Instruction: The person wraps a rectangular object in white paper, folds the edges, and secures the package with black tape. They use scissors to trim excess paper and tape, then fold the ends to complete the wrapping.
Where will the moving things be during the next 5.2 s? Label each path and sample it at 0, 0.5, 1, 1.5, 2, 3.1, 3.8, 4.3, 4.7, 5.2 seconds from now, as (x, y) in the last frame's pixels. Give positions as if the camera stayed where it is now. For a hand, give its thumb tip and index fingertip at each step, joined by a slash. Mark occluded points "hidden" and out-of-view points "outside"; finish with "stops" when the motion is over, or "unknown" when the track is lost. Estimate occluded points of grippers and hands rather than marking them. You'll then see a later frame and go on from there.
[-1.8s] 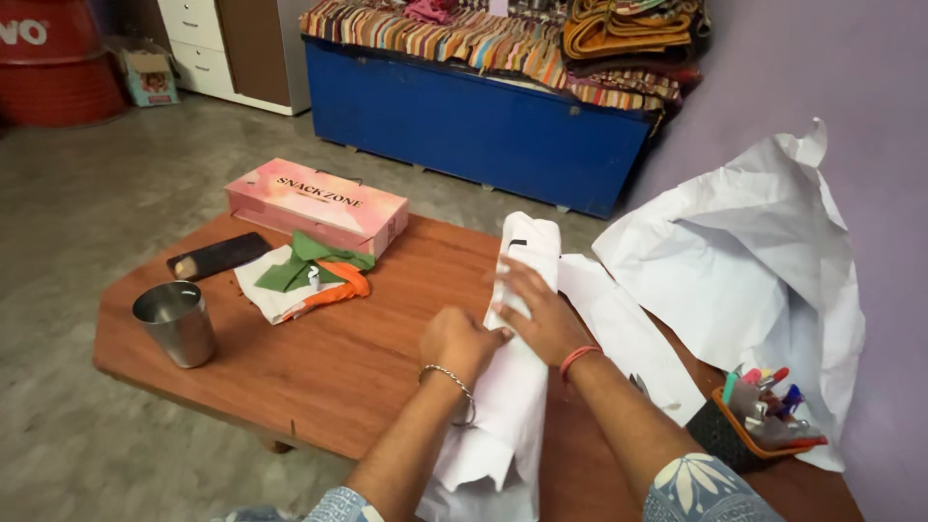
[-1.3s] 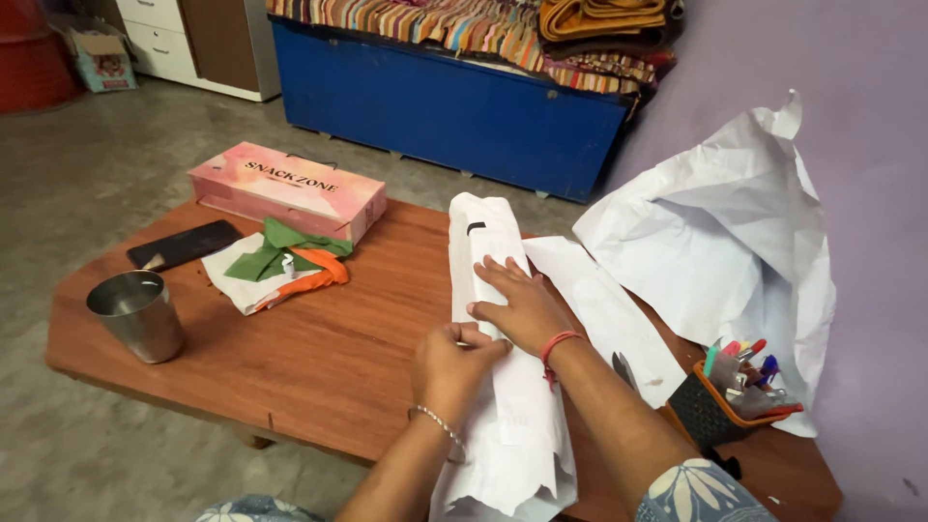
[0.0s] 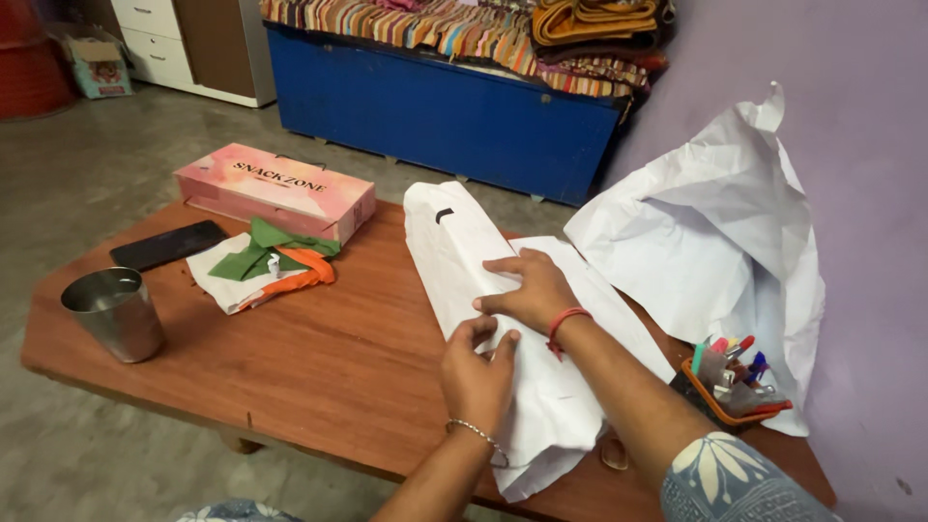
long box wrapped in white paper: (500, 331) (496, 333) (496, 332) (469, 342) (449, 334) (454, 323) (453, 333) (453, 333) (454, 320) (456, 311)
black tape roll: hidden hidden hidden hidden (607, 407) (607, 407) (619, 386) (610, 355) (590, 364) (549, 389)
left hand: (512, 339)/(493, 328) (494, 332)/(478, 298) (477, 316)/(487, 263) (482, 357)/(509, 274) (494, 342)/(505, 287) (562, 330)/(582, 297) (604, 396)/(604, 384) (585, 370)/(577, 351) (527, 379)/(542, 350) (445, 322)/(414, 258)
right hand: (478, 309)/(489, 267) (488, 313)/(499, 278) (490, 313)/(496, 276) (539, 343)/(520, 309) (545, 320)/(522, 292) (595, 309)/(602, 301) (621, 402)/(620, 375) (603, 380)/(609, 338) (578, 385)/(585, 351) (544, 390)/(553, 362)

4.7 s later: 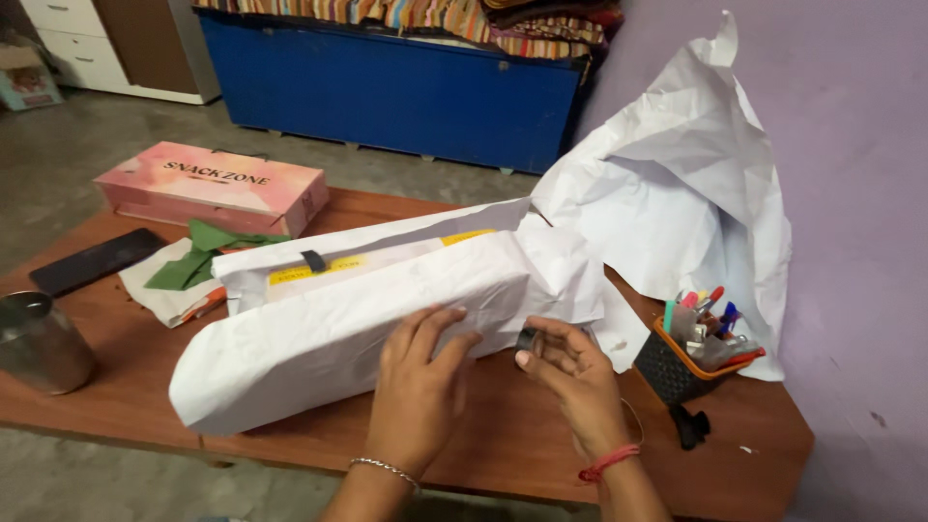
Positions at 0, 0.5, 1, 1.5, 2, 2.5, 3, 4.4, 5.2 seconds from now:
long box wrapped in white paper: (380, 312) (388, 301) (387, 325) (392, 319) (388, 317) (394, 316) (403, 314) (401, 304) (404, 302)
black tape roll: (529, 341) (498, 369) (496, 371) stops
left hand: (463, 364)/(474, 333) (374, 315)/(330, 250) (329, 320)/(288, 292) (292, 349)/(249, 295) (293, 280)/(278, 278) (295, 274)/(281, 269) (289, 282)/(268, 283) (311, 320)/(295, 296) (310, 307)/(300, 289)
right hand: (523, 363)/(530, 326) (497, 370)/(505, 341) (334, 255)/(313, 225) (319, 253)/(299, 218) (320, 227)/(321, 210) (341, 265)/(337, 261) (345, 283)/(327, 283) (341, 309)/(316, 300) (343, 320)/(322, 305)

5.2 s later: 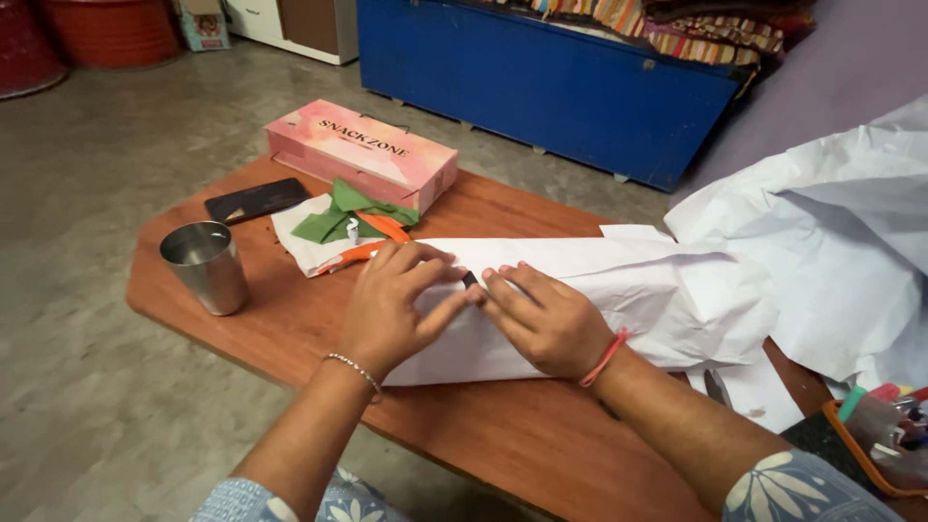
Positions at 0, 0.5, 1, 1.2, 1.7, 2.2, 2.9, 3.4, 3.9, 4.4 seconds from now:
long box wrapped in white paper: (558, 307) (558, 311) (560, 304) (556, 311) (558, 309) (537, 272) (513, 320) stops
left hand: (466, 294)/(459, 273) (467, 304)/(465, 272) (466, 303)/(466, 280) (471, 313)/(468, 275) (471, 306)/(476, 278) (491, 280)/(461, 222) (514, 336)/(518, 303) (543, 371)/(552, 334) (549, 387)/(567, 344) (526, 392)/(561, 332)
right hand: (495, 313)/(480, 294) (485, 317)/(488, 271) (482, 310)/(477, 269) (508, 324)/(481, 273) (512, 325)/(498, 256) (548, 280)/(566, 206) (570, 301)/(570, 309) (554, 370)/(553, 361) (546, 385)/(550, 374) (528, 404)/(542, 373)

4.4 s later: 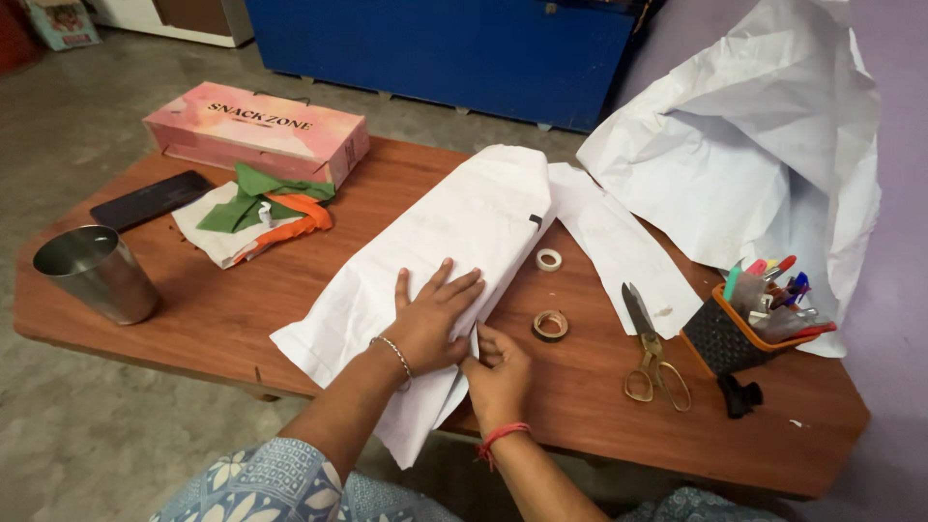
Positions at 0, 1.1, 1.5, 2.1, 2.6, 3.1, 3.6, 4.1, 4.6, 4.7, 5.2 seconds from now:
black tape roll: (550, 325) (550, 325) (550, 325) (545, 326) (533, 345) (559, 353) (559, 360) (564, 356) (547, 364) (551, 362) (543, 355)
left hand: (458, 347)/(482, 285) (465, 324)/(463, 306) (475, 316)/(473, 301) (538, 335)/(514, 312) (525, 338)/(524, 326) (546, 348)/(535, 318) (565, 373)/(535, 354) (561, 354)/(555, 344) (534, 345)/(528, 350) (529, 340)/(523, 346) (524, 334)/(516, 333)
right hand: (465, 358)/(474, 327) (464, 348)/(458, 324) (493, 332)/(486, 319) (547, 355)/(551, 339) (549, 361)/(549, 328) (572, 345)/(568, 339) (563, 349)/(559, 344) (568, 377)/(560, 339) (546, 378)/(548, 327) (532, 374)/(539, 337) (543, 344)/(531, 334)

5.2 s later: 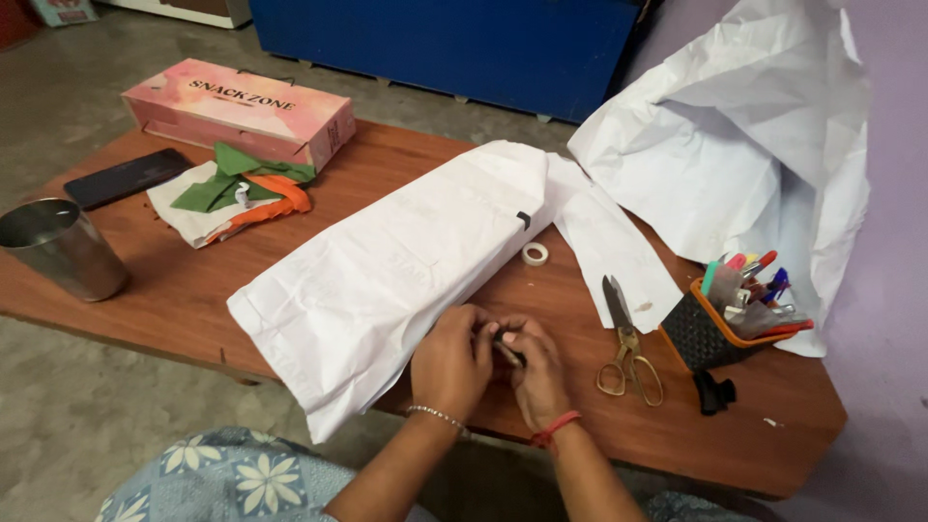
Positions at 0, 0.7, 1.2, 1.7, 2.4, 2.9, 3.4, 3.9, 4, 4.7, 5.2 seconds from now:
long box wrapped in white paper: (394, 278) (398, 270) (397, 269) (409, 262) (401, 257) (396, 254) (398, 254) (399, 251) (399, 251) (393, 254) (394, 247)
black tape roll: (508, 348) (482, 323) (486, 341) (468, 333) (448, 325) (444, 325) (447, 328) (446, 325) (447, 325) (445, 337) (441, 326)
left hand: (491, 326)/(483, 324) (457, 316)/(455, 294) (434, 318)/(430, 315) (415, 316)/(419, 307) (417, 303)/(416, 297) (412, 301)/(422, 284) (416, 314)/(421, 305) (416, 312)/(419, 308) (417, 311)/(420, 309) (426, 303)/(419, 293) (426, 302)/(421, 270)
right hand: (512, 337)/(501, 326) (489, 300)/(483, 296) (485, 319)/(483, 316) (467, 318)/(465, 315) (450, 308)/(450, 307) (442, 297)/(441, 304) (444, 298)/(458, 305) (449, 297)/(445, 302) (446, 294)/(445, 301) (443, 310)/(447, 318) (443, 311)/(441, 322)

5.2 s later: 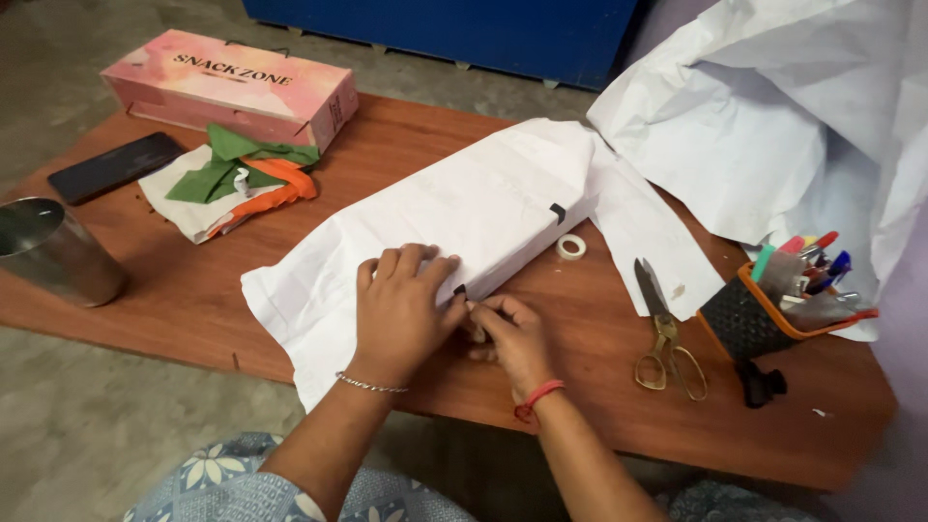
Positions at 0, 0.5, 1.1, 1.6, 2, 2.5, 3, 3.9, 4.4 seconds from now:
long box wrapped in white paper: (423, 239) (420, 242) (424, 243) (422, 250) (429, 248) (431, 248) (432, 253) stops
black tape roll: (474, 323) (470, 327) (474, 324) (479, 321) (473, 324) (469, 322) (473, 325) (442, 322) (442, 322)
left hand: (459, 299)/(453, 264) (458, 299)/(446, 281) (461, 290)/(454, 268) (460, 298)/(450, 281) (459, 302)/(455, 271) (458, 295)/(456, 265) (457, 299)/(457, 262) (536, 338)/(538, 318) (645, 339)/(649, 324)
right hand: (474, 305)/(471, 317) (477, 316)/(473, 333) (481, 317)/(476, 329) (475, 324)/(465, 328) (470, 331)/(465, 334) (470, 337)/(467, 332) (461, 339)/(464, 330) (528, 331)/(523, 315) (655, 351)/(678, 340)

